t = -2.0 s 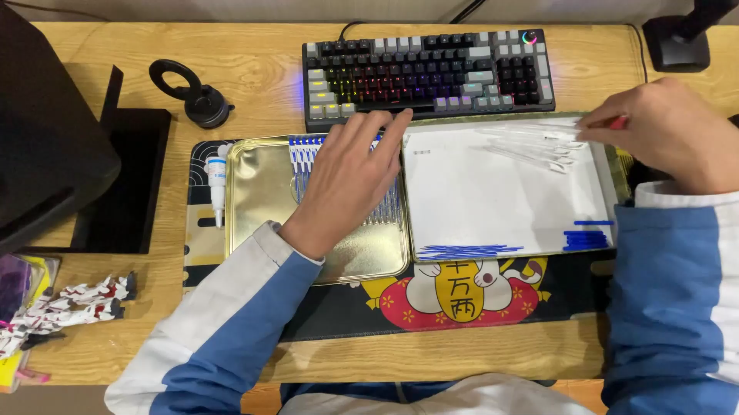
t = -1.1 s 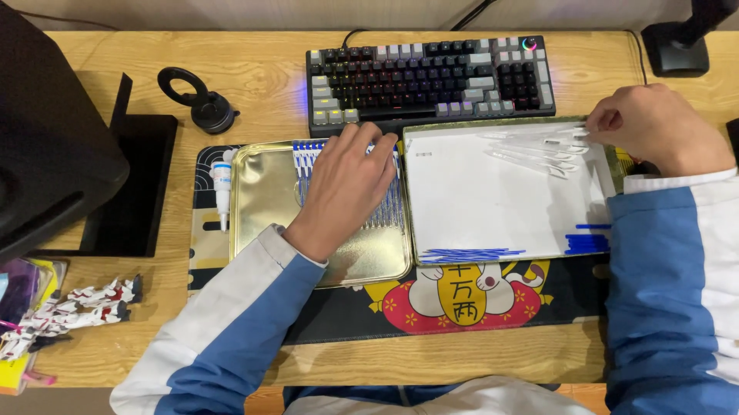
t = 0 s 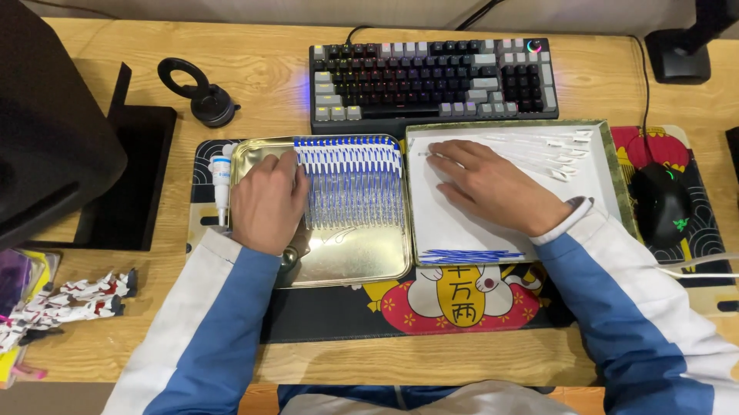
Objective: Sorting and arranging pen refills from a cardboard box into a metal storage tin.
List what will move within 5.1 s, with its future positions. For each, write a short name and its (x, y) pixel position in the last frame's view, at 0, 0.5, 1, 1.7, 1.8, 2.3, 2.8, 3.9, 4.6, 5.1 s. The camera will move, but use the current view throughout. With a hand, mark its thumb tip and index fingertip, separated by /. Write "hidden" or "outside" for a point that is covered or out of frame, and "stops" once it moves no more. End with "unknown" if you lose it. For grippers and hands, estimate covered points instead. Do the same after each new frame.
clear pen with white clip: (301, 179) (301, 179) (301, 179) (301, 179) (301, 179) (301, 179) (301, 179) (285, 169) (287, 165) (277, 160)
left hand: (299, 173)/(294, 165) (278, 168)/(270, 164) (287, 172)/(276, 177) (287, 173)/(277, 177) (288, 172)/(277, 176) (290, 171)/(278, 177) (286, 172)/(277, 165) (299, 180)/(292, 171) (306, 182)/(299, 162) (294, 180)/(283, 161)

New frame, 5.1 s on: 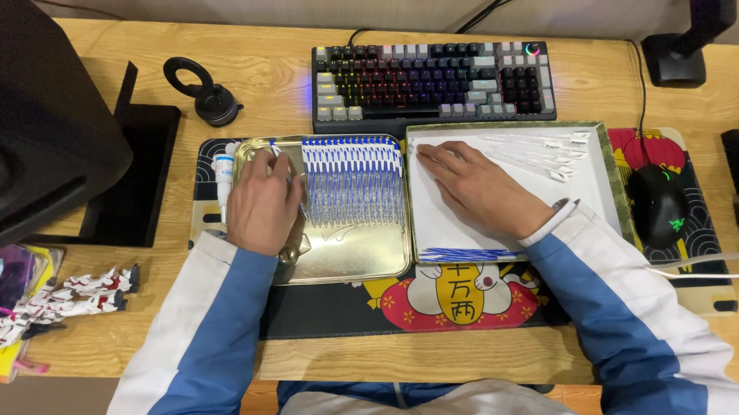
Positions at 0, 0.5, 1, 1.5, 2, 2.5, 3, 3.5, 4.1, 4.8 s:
clear pen with white clip: (279, 159) (266, 165) (318, 158) (367, 195) (370, 195) (369, 194) (374, 194) (378, 206) (373, 206) (368, 202)
blue pen plunger: hidden hidden (333, 134) (384, 173) (388, 175) (386, 173) (387, 174) (407, 194) (420, 194) (560, 212)
left hand: (296, 179)/(286, 160) (263, 180)/(257, 159) (311, 171)/(318, 148) (364, 204)/(374, 185) (366, 209)/(375, 185) (361, 210)/(373, 184) (364, 221)/(374, 185) (358, 215)/(384, 195) (351, 217)/(384, 195) (349, 213)/(372, 189)
right hand: (440, 183)/(419, 161) (441, 184)/(421, 160) (424, 192)/(399, 184) (378, 249)/(364, 242) (376, 254)/(365, 252) (379, 258)/(368, 251) (379, 254)/(379, 253) (410, 194)/(402, 187) (441, 191)/(436, 190) (585, 218)/(579, 208)

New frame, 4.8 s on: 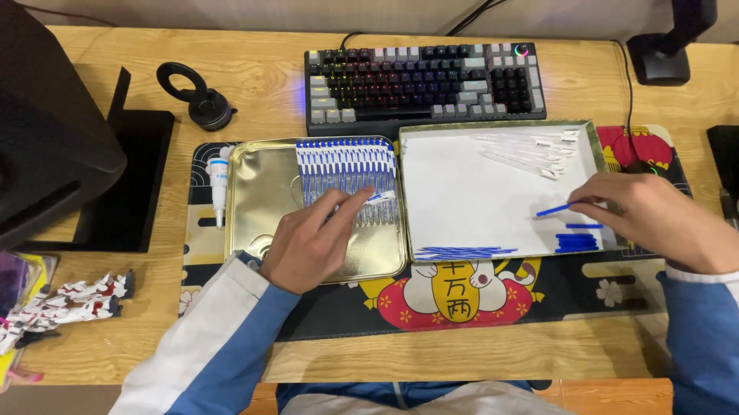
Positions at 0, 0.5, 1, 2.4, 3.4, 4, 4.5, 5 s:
clear pen with white clip: (364, 203) (370, 207) (412, 212) (386, 162) (383, 152) (383, 149) (385, 147) (435, 188)
blue pen plunger: (553, 210) (591, 215) (595, 211) stops
thin blue ink refill: hidden hidden hidden (471, 165) (465, 213) (458, 212) stops
left hand: (345, 215)/(367, 190) (348, 218)/(375, 193) (397, 215)/(421, 211) (347, 175)/(398, 146) (355, 165)/(388, 138) (359, 159)/(386, 136) (360, 158)/(389, 137) (407, 195)/(451, 168)
right hand: (577, 215)/(571, 205) (591, 231)/(584, 210) (435, 229)/(423, 213) (505, 183)/(511, 183) (484, 220)/(470, 205) (478, 207)/(471, 201) (472, 193)/(464, 181) (452, 191)/(453, 185)

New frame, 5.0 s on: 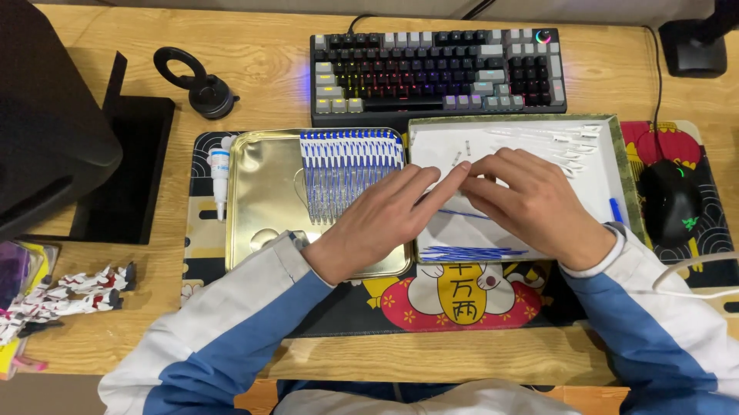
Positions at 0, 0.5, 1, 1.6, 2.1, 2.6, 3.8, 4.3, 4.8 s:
clear pen with white clip: (445, 184) (450, 177) (551, 145) hidden hidden hidden hidden hidden hidden
small metal spring: (457, 158) (457, 158) (457, 158) (457, 158) (457, 158) (457, 158) (410, 143) hidden hidden
small metal spring: (468, 148) (468, 148) (468, 148) (468, 148) (468, 148) hidden (413, 137) hidden hidden
left hand: (414, 191)/(463, 165) (410, 178)/(450, 158) (393, 173)/(425, 151) (401, 170)/(421, 161) (406, 190)/(416, 180) (424, 237)/(432, 228) (360, 213)/(375, 199) (298, 176)/(304, 156) (296, 180)/(292, 152)
right hand: (463, 188)/(464, 182) (475, 187)/(474, 181) (585, 146)/(584, 143) (505, 180)/(500, 161) (457, 205)/(449, 174) (467, 197)/(462, 164) (428, 177)/(415, 153) (425, 185)/(409, 158) (426, 183)/(409, 161)

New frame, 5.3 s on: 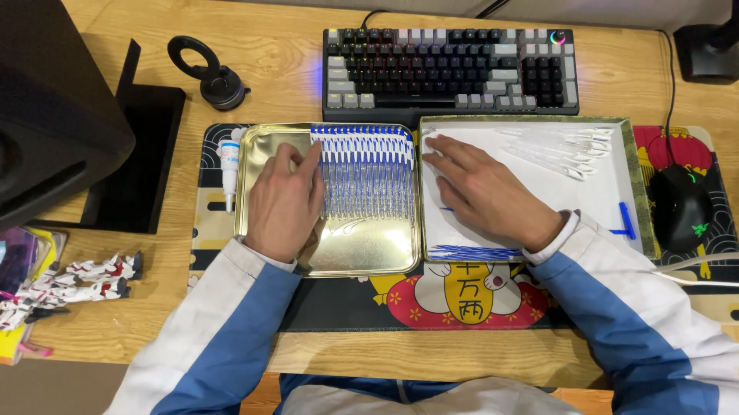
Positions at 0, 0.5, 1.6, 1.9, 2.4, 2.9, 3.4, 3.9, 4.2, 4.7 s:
clear pen with white clip: (316, 164) (304, 156) (284, 154) (288, 153) (368, 178) (380, 188) (388, 187) (398, 203) (401, 212) (405, 213)
blue pen plunger: hidden (305, 131) (285, 131) (291, 126) (391, 150) (400, 166) (400, 166) (426, 185) (425, 200) (435, 200)
left hand: (317, 173)/(318, 147) (319, 173)/(316, 150) (282, 170)/(274, 137) (292, 163)/(285, 141) (359, 192)/(373, 161) (374, 206)/(384, 176) (373, 216)/(386, 177) (381, 214)/(402, 188) (379, 217)/(404, 196) (380, 219)/(408, 196)
right hand: (438, 180)/(424, 159) (439, 181)/(423, 159) (440, 180)/(425, 159) (446, 173)/(432, 161) (395, 242)/(374, 234) (393, 245)/(371, 235) (387, 249)/(389, 256) (444, 169)/(431, 165) (432, 196)/(412, 197) (453, 200)/(429, 198)

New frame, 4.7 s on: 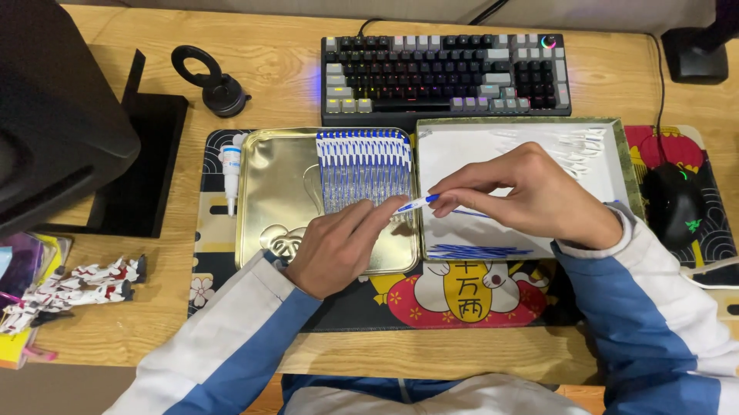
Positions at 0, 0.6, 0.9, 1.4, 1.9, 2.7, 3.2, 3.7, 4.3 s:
clear pen with white clip: (402, 209) (396, 217) (399, 219) (406, 228) stops
thin blue ink refill: (473, 213) (473, 213) (473, 213) (473, 213) (473, 213) (473, 213) (473, 213) (458, 213) hidden
blue pen plunger: (432, 198) (448, 197) (496, 176) (580, 209) (605, 225) (602, 228) (591, 238) hidden hidden
left hand: (379, 218)/(406, 195) (382, 226)/(405, 209) (384, 227)/(406, 209) (392, 235)/(414, 219) (394, 239)/(415, 220) (397, 240)/(416, 225) (394, 239)/(413, 221) (391, 232)/(418, 216) (390, 233)/(417, 221)
right hand: (448, 197)/(425, 197) (482, 201)/(467, 187) (525, 175)/(519, 167) (604, 211)/(591, 196) (600, 235)/(624, 239) (594, 232)/(609, 225) (576, 233)/(589, 236) (457, 224)/(450, 205) (450, 263)/(445, 262)

